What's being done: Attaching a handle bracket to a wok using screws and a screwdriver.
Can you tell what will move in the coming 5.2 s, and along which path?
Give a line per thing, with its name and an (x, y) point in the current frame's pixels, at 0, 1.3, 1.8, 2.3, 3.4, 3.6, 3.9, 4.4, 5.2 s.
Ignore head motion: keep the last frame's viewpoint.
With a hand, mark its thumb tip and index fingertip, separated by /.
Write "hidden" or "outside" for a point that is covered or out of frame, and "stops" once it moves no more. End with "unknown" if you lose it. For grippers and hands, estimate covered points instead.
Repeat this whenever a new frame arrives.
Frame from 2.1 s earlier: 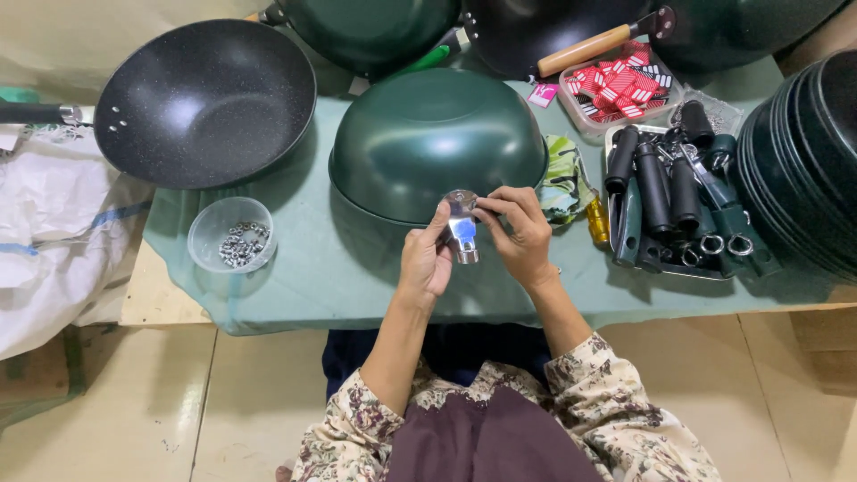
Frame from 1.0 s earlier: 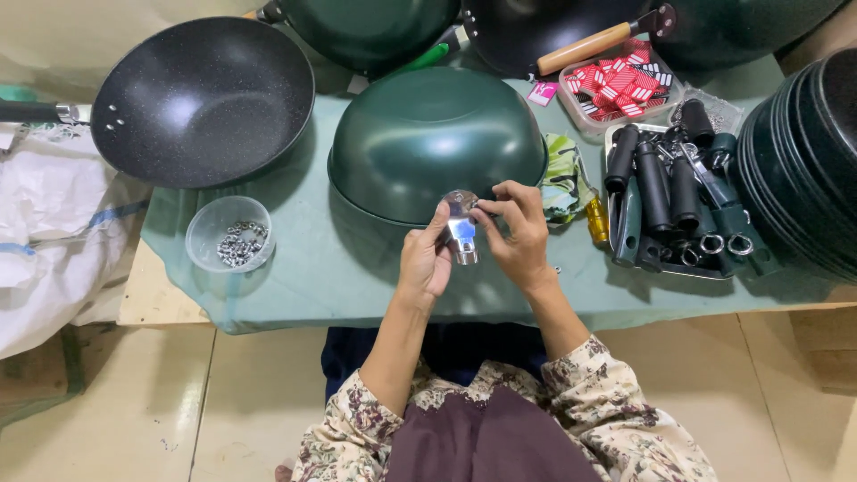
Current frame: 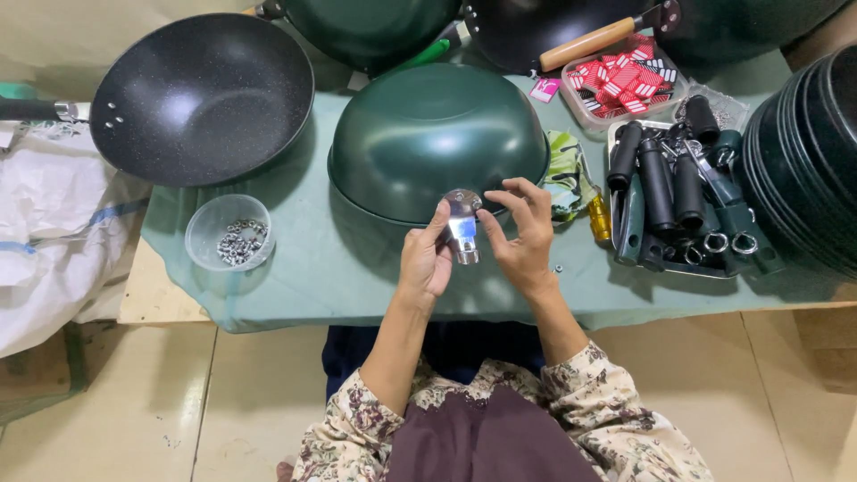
left hand: (448, 205)/(456, 207) (450, 205)/(459, 211) (445, 207)/(455, 209) (445, 213)/(451, 210) (441, 207)/(431, 227) (440, 208)/(430, 226) (438, 206)/(431, 219) (444, 207)/(438, 222) (445, 213)/(441, 233)
right hand: (480, 208)/(486, 195) (502, 213)/(485, 210) (582, 230)/(578, 219) (551, 277)/(553, 272) (452, 203)/(452, 189) (451, 202)/(450, 188) (486, 220)/(485, 206) (462, 204)/(464, 191) (529, 231)/(524, 219)

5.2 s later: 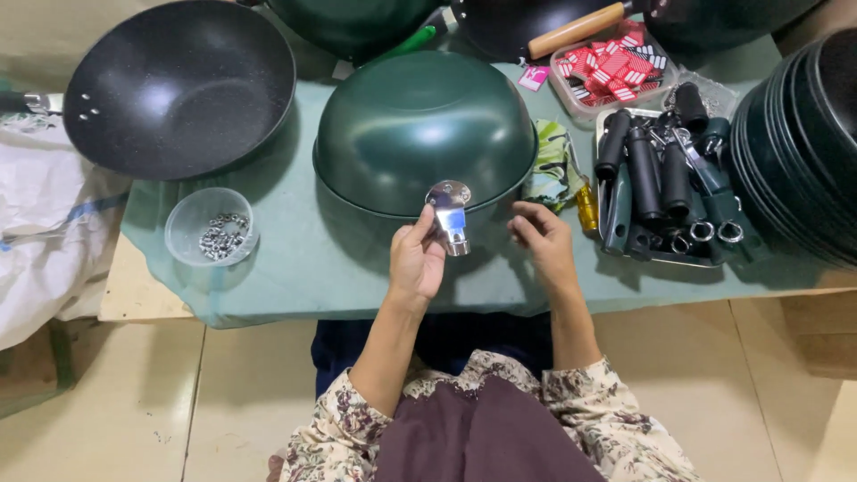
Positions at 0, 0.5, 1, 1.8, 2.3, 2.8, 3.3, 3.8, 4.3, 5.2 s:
chrome handle bracket: (451, 216) (455, 218) (458, 221) (460, 233) (460, 235) (462, 235) (460, 231) (457, 222) (456, 223) (455, 234)
small metal nut: hidden hidden (539, 236) (431, 206) (433, 207) (435, 208) (433, 207) (433, 208) (439, 206) hidden
left hand: (431, 205)/(427, 225) (435, 207)/(433, 228) (438, 210)/(435, 231) (441, 212)/(441, 225) (435, 210)/(444, 217) stops
right hand: (515, 221)/(510, 210) (549, 261)/(546, 252) (538, 242)/(537, 234) (440, 204)/(435, 208) (437, 205)/(438, 208) (437, 206)/(441, 205) (436, 206)/(439, 206) (453, 206)/(438, 206) (469, 202)/(451, 213) (434, 206)/(431, 207)

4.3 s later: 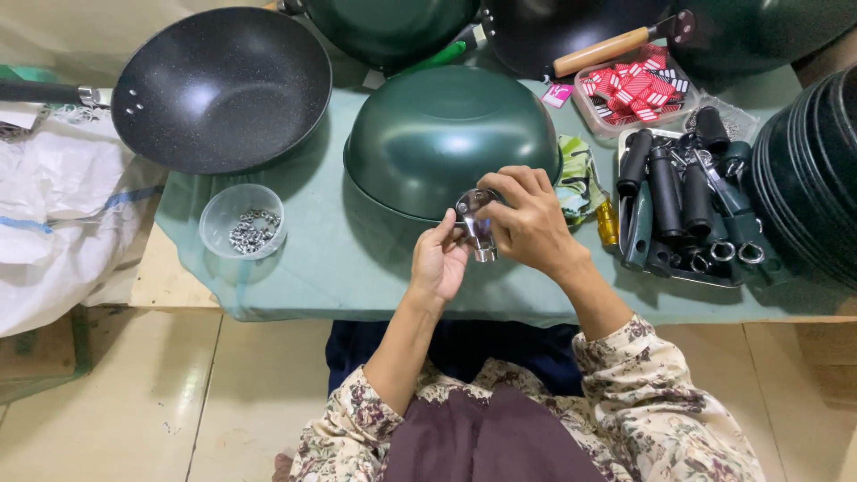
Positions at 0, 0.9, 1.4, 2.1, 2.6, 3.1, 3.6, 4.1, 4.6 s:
dark green wok: (453, 142) (451, 143) (451, 143) (451, 144) (452, 144) (451, 143) (452, 145) (453, 146) (453, 160)
chrome handle bracket: (478, 225) (478, 235) (477, 234) (475, 229) (477, 228) (477, 228) (477, 227) (475, 229) (471, 249)
small metal nut: (463, 208) hidden hidden (462, 210) (462, 211) (462, 209) (461, 210) (459, 212) (457, 234)
left hand: (453, 211)/(462, 219) (454, 212)/(466, 218) (453, 213)/(462, 220) (453, 213)/(458, 224) (453, 212)/(455, 228) (450, 214)/(460, 217) (450, 216)/(460, 217) (447, 218)/(457, 221) (446, 236)/(456, 242)
right hand: (496, 202)/(479, 212) (462, 205)/(460, 205) (461, 204)/(464, 196) (474, 202)/(481, 190) (476, 199)/(485, 195) (477, 200)/(486, 193) (494, 207)/(499, 207) (523, 215)/(525, 212) (525, 220)/(515, 231)

